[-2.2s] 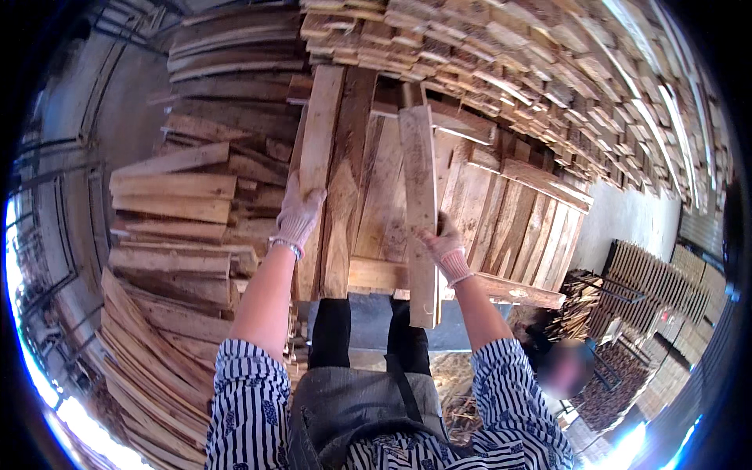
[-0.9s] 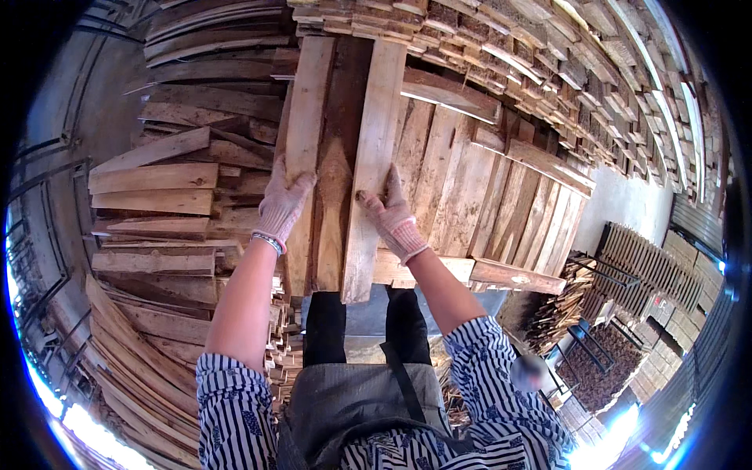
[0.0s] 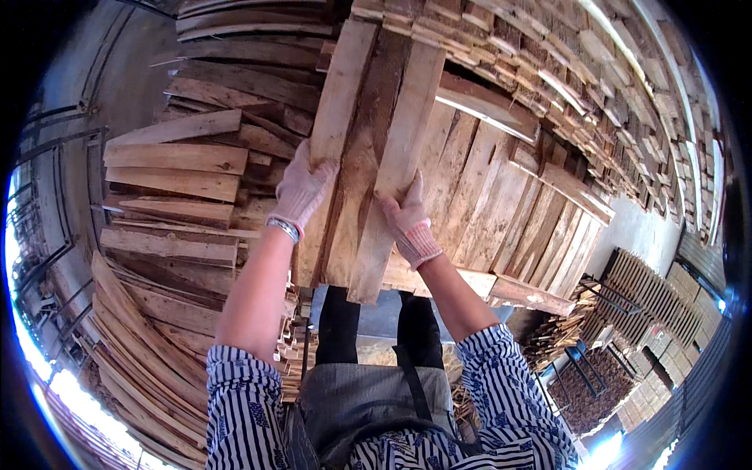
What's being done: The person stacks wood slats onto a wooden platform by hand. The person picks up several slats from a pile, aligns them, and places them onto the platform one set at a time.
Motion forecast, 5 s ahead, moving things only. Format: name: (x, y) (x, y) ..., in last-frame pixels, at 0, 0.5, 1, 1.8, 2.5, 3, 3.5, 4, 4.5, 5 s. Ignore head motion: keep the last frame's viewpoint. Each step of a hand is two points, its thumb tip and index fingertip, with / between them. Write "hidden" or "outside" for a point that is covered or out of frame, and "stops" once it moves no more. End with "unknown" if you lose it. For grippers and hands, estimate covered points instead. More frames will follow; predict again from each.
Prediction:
small bundle of wood slats: (174, 143) (174, 143) (167, 144) (167, 153) (154, 185) (155, 220) (162, 219) (213, 287) (117, 316) (269, 224)
left hand: (333, 165)/(313, 146) (314, 185)/(276, 158) (177, 229)/(149, 246) (171, 234)/(148, 245) (161, 234)/(140, 247) (159, 228)/(163, 246) (162, 217)/(158, 235) (206, 284)/(225, 267) (260, 390)/(245, 330) (301, 307)/(298, 233)
right hand: (378, 197)/(414, 168) (390, 197)/(422, 157) (211, 127)/(227, 96) (186, 157)/(214, 129) (194, 201)/(199, 174) (193, 219)/(195, 194) (181, 211)/(198, 199) (258, 351)/(264, 279) (310, 354)/(326, 260) (365, 342)/(417, 245)

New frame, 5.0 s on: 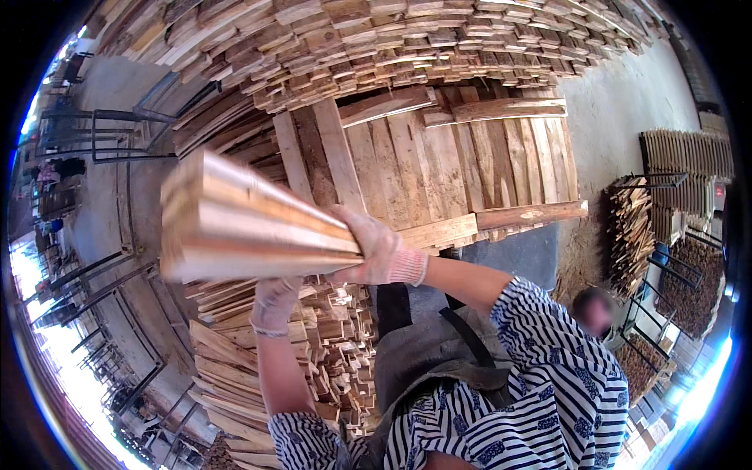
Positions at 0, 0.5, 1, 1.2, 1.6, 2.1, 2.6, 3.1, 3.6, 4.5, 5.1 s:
small bundle of wood slats: (264, 229) (391, 174) (367, 174) (369, 169) (383, 173) (380, 181) stops
large bundle of mixed wood slats: hidden hidden hidden hidden hidden (301, 450) (301, 450) (305, 442) (290, 442) (272, 435) (285, 426)
left hand: (296, 265)/(291, 236) (330, 219)/(300, 219) (329, 220)/(301, 214) (331, 221)/(300, 215) (334, 219)/(306, 214) (368, 259)/(344, 259) (395, 467)/(397, 453) (361, 464)/(362, 457) outside outside/(303, 466) outside/(301, 456)
right hand: (338, 275)/(336, 209) (405, 205)/(416, 180) (361, 206)/(386, 170) (368, 204)/(390, 162) (395, 188)/(411, 165) (388, 185)/(399, 156) (398, 302)/(394, 290) (309, 463)/(276, 453) (277, 449)/(259, 439) (266, 458)/(260, 431) (282, 457)/(267, 409)

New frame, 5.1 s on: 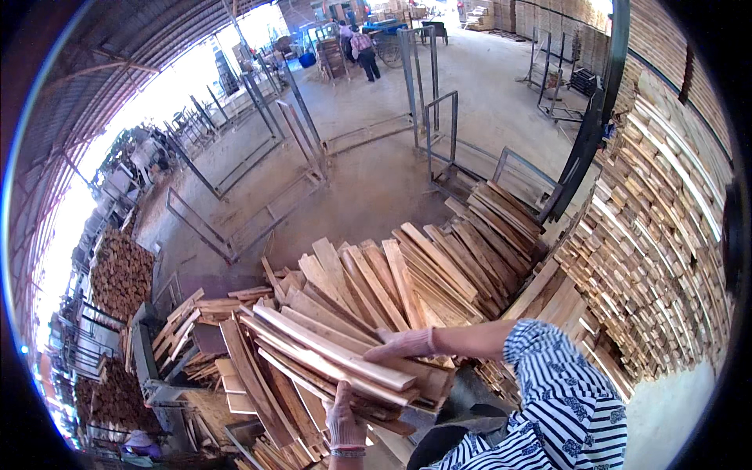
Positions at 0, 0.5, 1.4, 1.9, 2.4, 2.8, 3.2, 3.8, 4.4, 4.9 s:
large bundle of mixed wood slats: (341, 352) (352, 358) (360, 373) (404, 340) (537, 355) (584, 414) (588, 405) (589, 405) stops
few pale wood slats: hidden hidden hidden hidden hidden hidden (573, 399) (548, 369) (545, 358) (553, 350)
left hand: (334, 383)/(334, 377) (340, 398)/(355, 382) (341, 426)/(349, 397) (366, 403)/(398, 369) (544, 352)/(529, 346) (588, 406)/(577, 411) (590, 405)/(581, 395) (567, 377)/(560, 351) (557, 360)/(556, 333) (538, 347)/(530, 319)
right hand: (367, 356)/(381, 330) (383, 369)/(393, 339) (413, 397)/(417, 356) (506, 378)/(491, 310) (577, 358)/(574, 340) (605, 420)/(605, 421) (596, 411)/(608, 415) (598, 414)/(611, 417) (555, 372)/(571, 373) (564, 356)/(576, 357)

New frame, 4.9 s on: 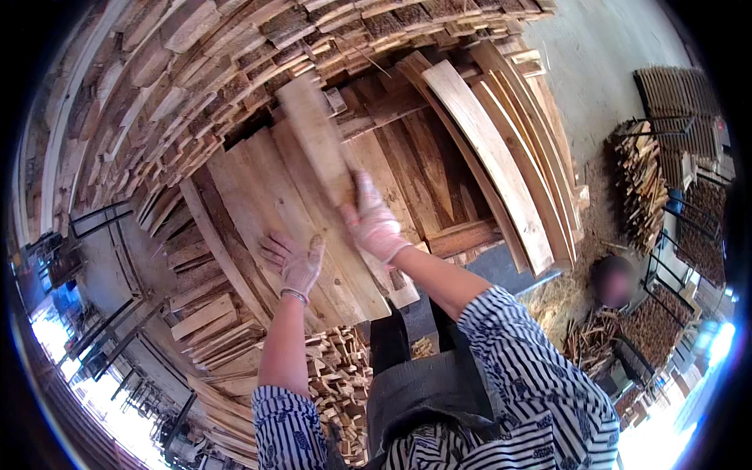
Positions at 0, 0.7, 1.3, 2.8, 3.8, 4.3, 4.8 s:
large bundle of mixed wood slats: (499, 159) (499, 159) (499, 159) (513, 154) stops
right hand: (351, 210)/(371, 172) (345, 210)/(363, 175) (387, 191)/(411, 153) (474, 170)/(478, 132) (380, 195)/(401, 169) (372, 190)/(390, 167) (480, 168)/(473, 131)

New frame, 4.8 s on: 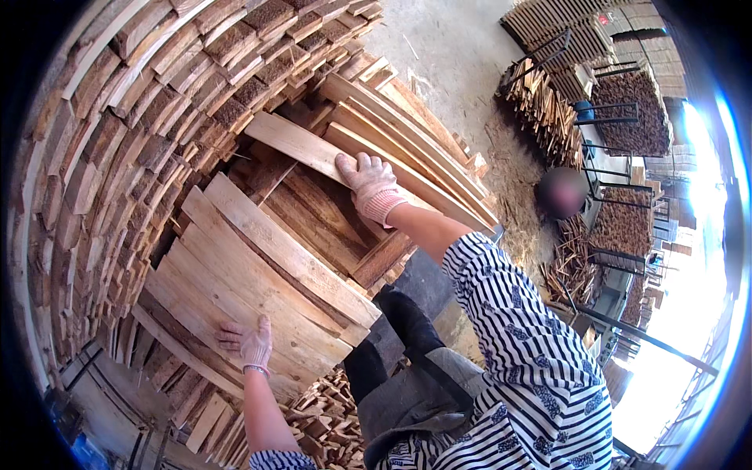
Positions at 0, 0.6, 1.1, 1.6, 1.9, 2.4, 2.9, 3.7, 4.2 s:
large bundle of mixed wood slats: (399, 159) (399, 159) (410, 163) (389, 177) (363, 211) (329, 224) (344, 201) stops
left hand: (261, 313)/(220, 323) (261, 318)/(219, 328) (259, 315)/(219, 320) (274, 291)/(235, 288) (265, 303)/(233, 304) (259, 319)/(216, 328) unknown
right hand: (364, 188)/(343, 159) (334, 224)/(329, 187) (353, 197)/(367, 150) (395, 196)/(393, 155) (364, 227)/(358, 181) (341, 242)/(343, 191) (344, 187)/(354, 158) (352, 175)/(357, 143) (361, 338)/(347, 327)

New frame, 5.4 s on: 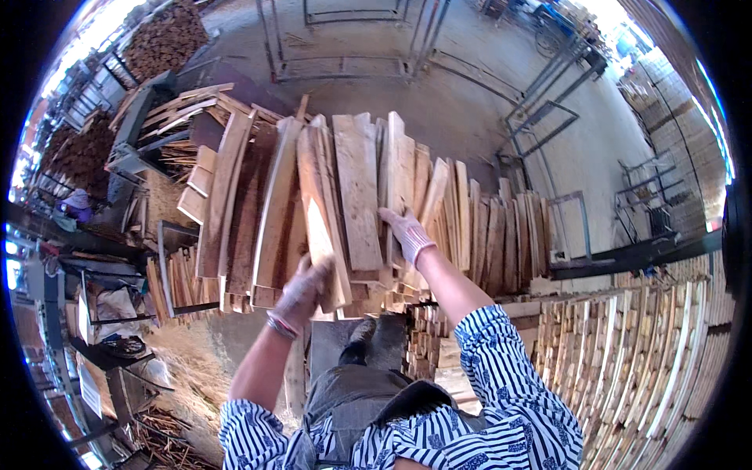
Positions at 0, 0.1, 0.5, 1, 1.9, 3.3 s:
bundle of wide wood slats: (356, 200) (353, 201) (357, 223) (357, 270) (477, 294) (518, 376)
left hand: (327, 256)/(326, 252) (326, 239)/(329, 239) (338, 268)/(332, 265) (334, 301)/(340, 302) (439, 338)/(437, 310) (533, 387)/(541, 370)
right hand: (380, 209)/(401, 213) (380, 210)/(400, 208) (396, 248)/(417, 231) (400, 291)/(411, 271) (513, 376)/(531, 344) (516, 410)/(519, 414)

